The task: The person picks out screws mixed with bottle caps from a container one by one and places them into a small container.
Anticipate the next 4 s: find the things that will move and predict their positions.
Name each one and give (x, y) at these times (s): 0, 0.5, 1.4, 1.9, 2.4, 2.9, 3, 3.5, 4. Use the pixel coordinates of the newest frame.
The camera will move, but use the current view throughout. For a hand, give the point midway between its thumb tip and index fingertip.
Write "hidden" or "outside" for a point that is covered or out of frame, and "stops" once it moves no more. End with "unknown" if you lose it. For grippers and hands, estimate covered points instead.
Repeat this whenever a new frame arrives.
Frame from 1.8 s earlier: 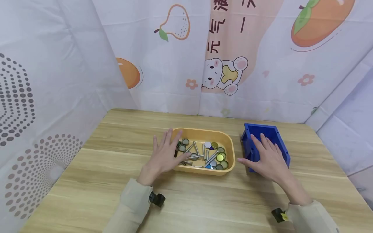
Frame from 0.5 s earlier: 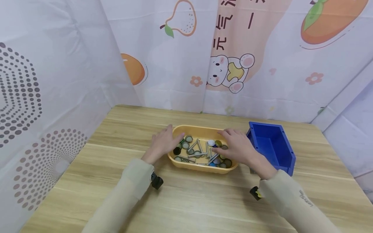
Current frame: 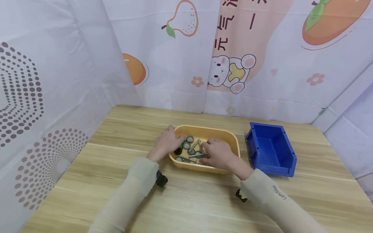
silver screw: (198, 155) (198, 155) (196, 157) (198, 154) (206, 144) (219, 129) (222, 128) (242, 122) (256, 123)
right hand: (204, 155) (202, 160) (200, 163) (203, 160) (211, 149) (225, 135) (227, 134) (246, 128) (262, 128)

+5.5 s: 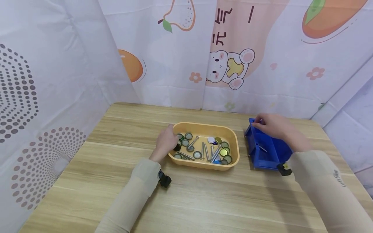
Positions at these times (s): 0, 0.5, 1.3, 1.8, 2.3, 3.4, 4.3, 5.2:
silver screw: (216, 153) (216, 153) (216, 153) (214, 154) (210, 153) (209, 143) (235, 121) (267, 119)
right hand: (258, 124) (237, 132) (219, 148) (219, 155) (217, 157) (215, 149) (240, 129) (271, 127)

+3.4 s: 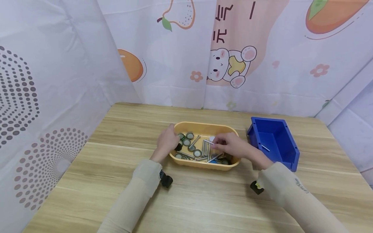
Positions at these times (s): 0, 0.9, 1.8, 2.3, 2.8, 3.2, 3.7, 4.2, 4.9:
silver screw: (210, 142) (236, 121) (269, 118) (269, 129) (262, 140) stops
right hand: (216, 148) (241, 129) (273, 126) (274, 139) (270, 133) (261, 125) (238, 130) (219, 147) (216, 162)

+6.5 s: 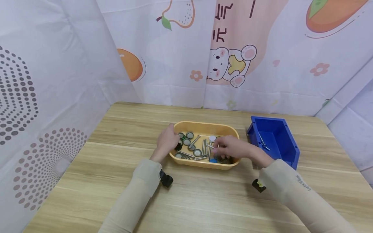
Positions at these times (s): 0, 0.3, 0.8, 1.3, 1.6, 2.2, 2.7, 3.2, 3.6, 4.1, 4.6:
silver screw: (212, 147) (214, 142) (221, 132) (244, 118) (255, 116) (268, 123) (269, 138) stops
right hand: (218, 153) (219, 149) (226, 139) (248, 124) (260, 122) (274, 129) (273, 133) (270, 125) (256, 121) (233, 127) (205, 141)

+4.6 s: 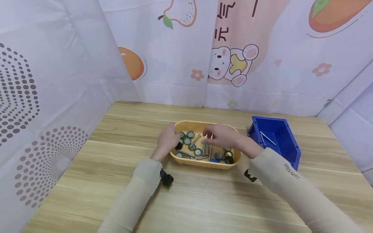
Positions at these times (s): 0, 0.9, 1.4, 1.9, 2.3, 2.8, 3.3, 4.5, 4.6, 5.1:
silver screw: (187, 154) (186, 153) (187, 150) (191, 153) (194, 153) (198, 154) (199, 149) (224, 123) (230, 120) (254, 116)
right hand: (206, 140) (192, 156) (195, 154) (196, 159) (199, 159) (203, 158) (204, 156) (231, 128) (236, 126) (259, 122)

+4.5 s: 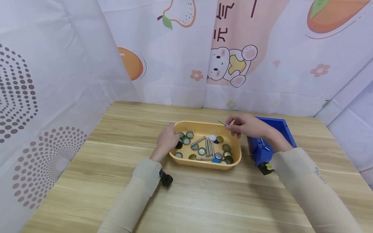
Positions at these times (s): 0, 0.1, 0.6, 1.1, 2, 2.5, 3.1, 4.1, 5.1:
silver screw: (223, 123) (229, 120) (253, 117) (263, 128) (268, 138) stops
silver screw: (199, 141) (199, 141) (199, 141) (199, 141) (199, 141) (199, 141) (199, 141) (199, 142) (203, 151)
right hand: (230, 128) (235, 126) (258, 122) (270, 133) (262, 126) (241, 126) (216, 136) (206, 148) (210, 153)

